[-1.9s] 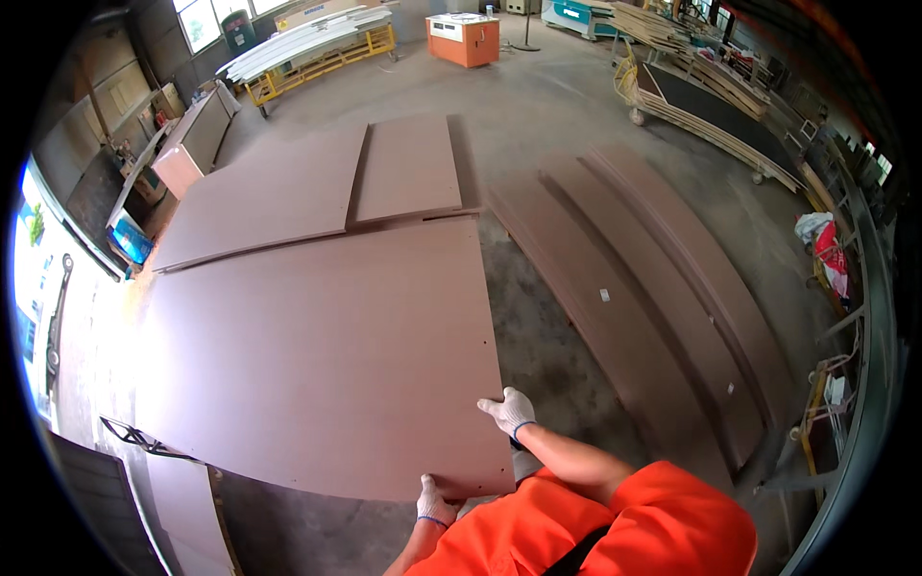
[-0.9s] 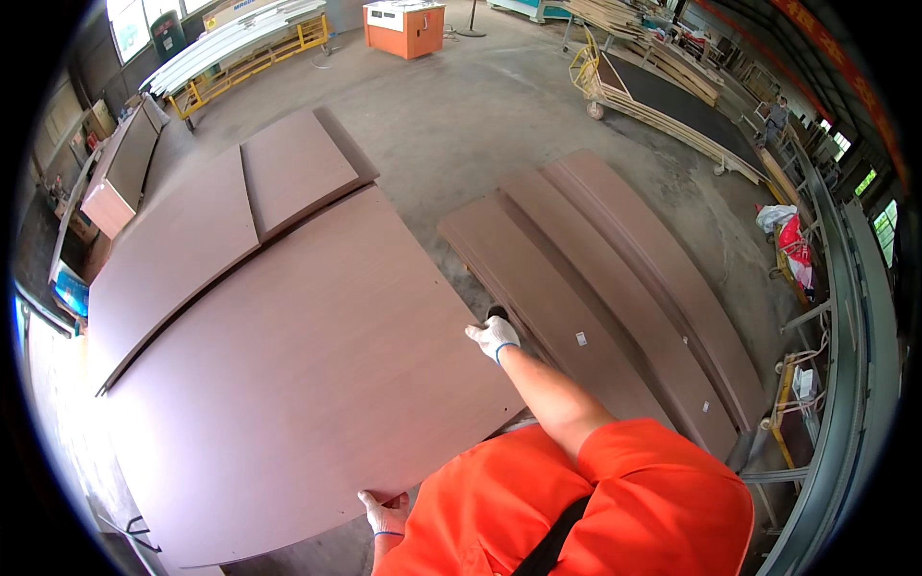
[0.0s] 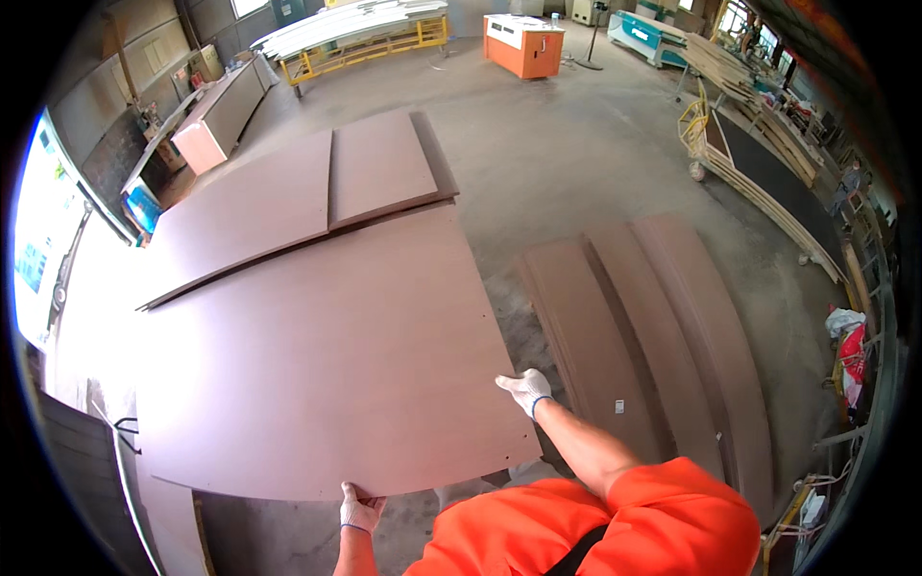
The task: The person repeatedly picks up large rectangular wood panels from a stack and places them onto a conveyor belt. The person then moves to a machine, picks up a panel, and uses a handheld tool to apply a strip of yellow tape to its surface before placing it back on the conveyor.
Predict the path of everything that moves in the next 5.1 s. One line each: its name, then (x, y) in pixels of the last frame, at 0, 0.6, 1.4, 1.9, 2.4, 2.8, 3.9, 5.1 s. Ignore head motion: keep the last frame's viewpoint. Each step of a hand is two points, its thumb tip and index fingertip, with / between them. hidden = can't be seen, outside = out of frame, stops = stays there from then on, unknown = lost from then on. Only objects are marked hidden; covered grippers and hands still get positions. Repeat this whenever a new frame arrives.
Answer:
large brown wood panel with white label: (331, 360) (324, 359) (462, 438) (532, 453) (645, 444) (693, 448) (643, 401) (627, 387)
left hand: (343, 483)/(363, 481) (341, 481)/(351, 479) (355, 561)/(371, 546) (415, 573)/(422, 563) (529, 517)/(522, 514) (617, 450)/(605, 452) (592, 437)/(583, 442) (569, 469)/(566, 470)
right hand: (498, 379)/(511, 391) (513, 424)/(533, 413) (688, 424)/(688, 426) (737, 451)/(733, 459) (766, 520)/(760, 526) (756, 566)/(752, 567) (707, 504)/(702, 509) (636, 501)/(644, 501)

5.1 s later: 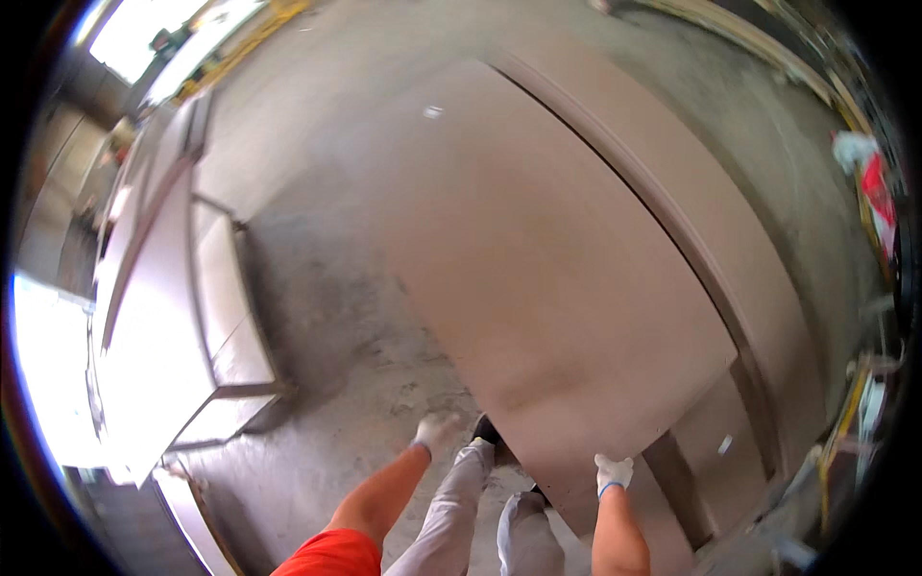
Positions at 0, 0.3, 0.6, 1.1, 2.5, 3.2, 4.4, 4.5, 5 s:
large brown wood panel with white label: (547, 274) (502, 243) (502, 243) (502, 243) (502, 243) (502, 243) (502, 243) hidden hidden
large brown wood panel with white label: (144, 317) (144, 317) (142, 361) (130, 364) (172, 431) (327, 382) (512, 235) (510, 209) (527, 236)
left hand: (452, 417)/(454, 419) (275, 438)/(293, 441) (197, 412)/(214, 409) (201, 438)/(208, 436) (199, 521)/(212, 509) (228, 432)/(252, 429) (361, 318)/(365, 332) (367, 297)/(370, 313) (418, 323)/(416, 334)
right hand: (598, 457)/(617, 454) (564, 476)/(586, 485) (347, 444)/(370, 464) (260, 392)/(287, 388) (202, 261)/(239, 237) (852, 351)/(850, 359) (742, 288)/(766, 309) (728, 265)/(753, 281) (575, 448)/(605, 462)

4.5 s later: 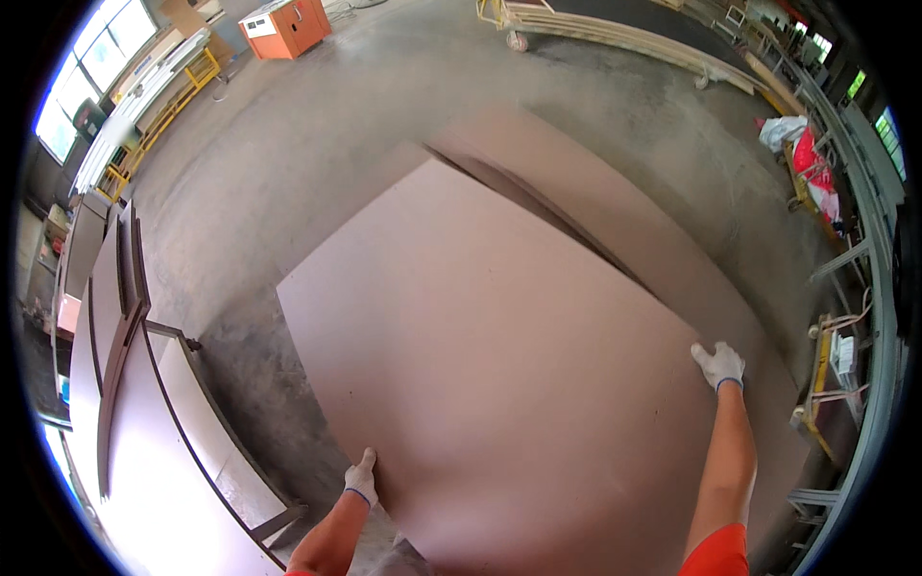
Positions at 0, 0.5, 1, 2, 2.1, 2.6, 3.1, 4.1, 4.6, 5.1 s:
large brown wood panel with white label: (504, 367) (502, 350) (549, 380) (437, 421) stops
large brown wood panel with white label: (156, 468) hidden hidden (171, 506) (172, 504) (177, 508) (263, 555) (305, 518) (629, 542) (616, 557)
left hand: (371, 448)/(375, 456) (416, 443)/(413, 449) (417, 431)/(424, 439) (289, 552)/(292, 544) (264, 557)/(270, 552) (241, 575)/(246, 573) outside outside (300, 536)/(323, 524) (409, 498)/(415, 497)
right hand: (696, 350)/(718, 350) (585, 501)/(613, 502) (613, 508)/(627, 510) (450, 540)/(473, 518) (438, 545)/(460, 526) (290, 541)/(318, 521) (403, 524)/(436, 501) (719, 570)/(722, 548) unknown

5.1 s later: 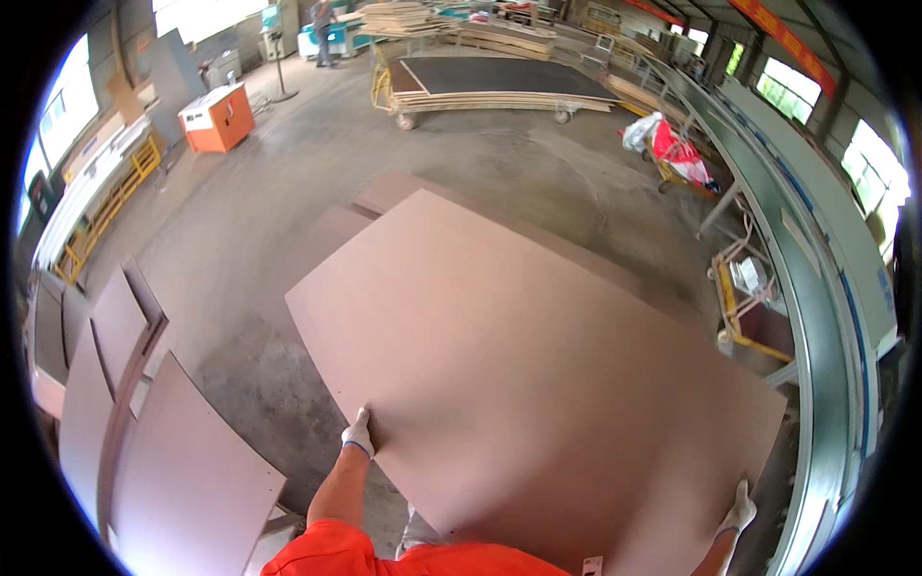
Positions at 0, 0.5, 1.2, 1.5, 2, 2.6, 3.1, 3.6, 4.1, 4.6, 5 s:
large brown wood panel with white label: (519, 396) (497, 397) (453, 348) (444, 355) (444, 360) (430, 340) (360, 287) stops
left hand: (363, 411)/(369, 418) (363, 440)/(372, 451) (381, 412)/(383, 421) (398, 455)/(397, 465) (376, 399)/(384, 406) (393, 403)/(396, 414) (346, 433)/(350, 438) (220, 362)/(231, 366) (187, 310)/(194, 316) (161, 288)/(168, 294) (187, 271)/(192, 277)
right hand: (745, 478)/(739, 487) (704, 446)/(705, 447) (591, 383)/(595, 386) (537, 461)/(555, 465) (515, 461)/(553, 452) (537, 472)/(560, 461) (413, 420)/(425, 416) (365, 352)/(378, 358) (314, 304)/(315, 308) (284, 299)/(284, 308) (270, 290)/(268, 301)

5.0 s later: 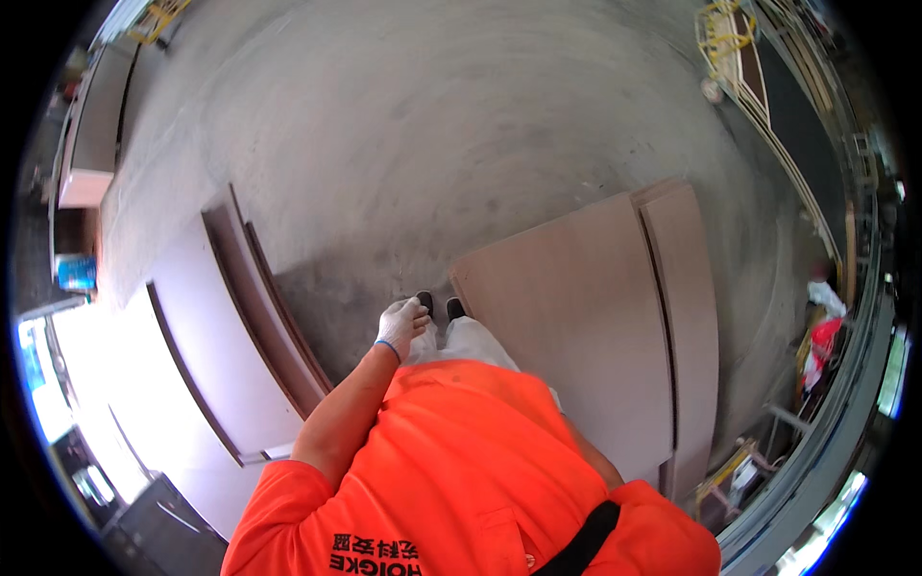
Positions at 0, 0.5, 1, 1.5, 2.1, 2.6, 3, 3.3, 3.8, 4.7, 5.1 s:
large brown wood panel with white label: (583, 331) (583, 331) (583, 331) (591, 322) (594, 343) (629, 462) stops
large brown wood panel with red label: (316, 490) (316, 490) (316, 490) (316, 490) (316, 490) (316, 490) (316, 490) (316, 490) (316, 510) (415, 503) (526, 477)
left hand: (414, 297)/(417, 301) (439, 215)/(433, 220) (544, 217)/(531, 210) (553, 239)/(545, 229) (498, 215)/(490, 211) (558, 232)/(555, 228) (578, 222)/(579, 220) (443, 382)/(441, 380) (407, 476)/(408, 464) (628, 406)/(626, 389) (707, 246)/(692, 226)
right hand: (533, 385)/(523, 391) (487, 391)/(474, 389) (504, 337)/(493, 342) (491, 273)/(493, 297) (453, 269)/(442, 287) (452, 313)/(435, 316) (429, 329)/(419, 323) (370, 412)/(364, 405) (327, 422)/(322, 413) (307, 441)/(312, 427) (374, 459)/(380, 452)

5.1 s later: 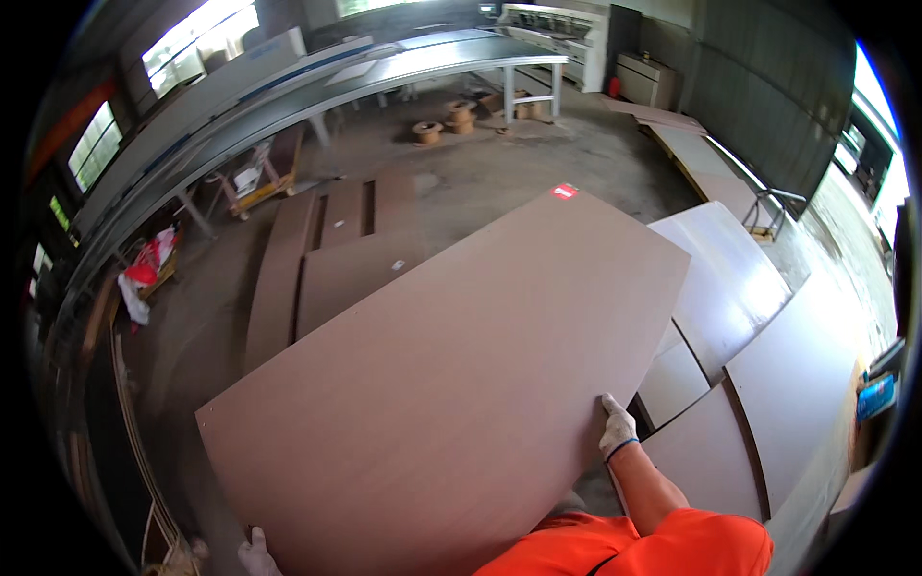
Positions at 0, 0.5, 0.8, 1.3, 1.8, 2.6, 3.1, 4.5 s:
large brown wood panel with red label: (447, 389) (336, 488) (322, 482) (352, 423) (357, 410) (376, 402) (371, 405) (478, 370)
right hand: (605, 393)/(598, 396) (465, 433)/(460, 438) (446, 449)/(443, 456) (436, 451)/(441, 453) (435, 428)/(447, 429) (460, 456)/(477, 447) (455, 456)/(471, 446) (743, 496)/(750, 509)

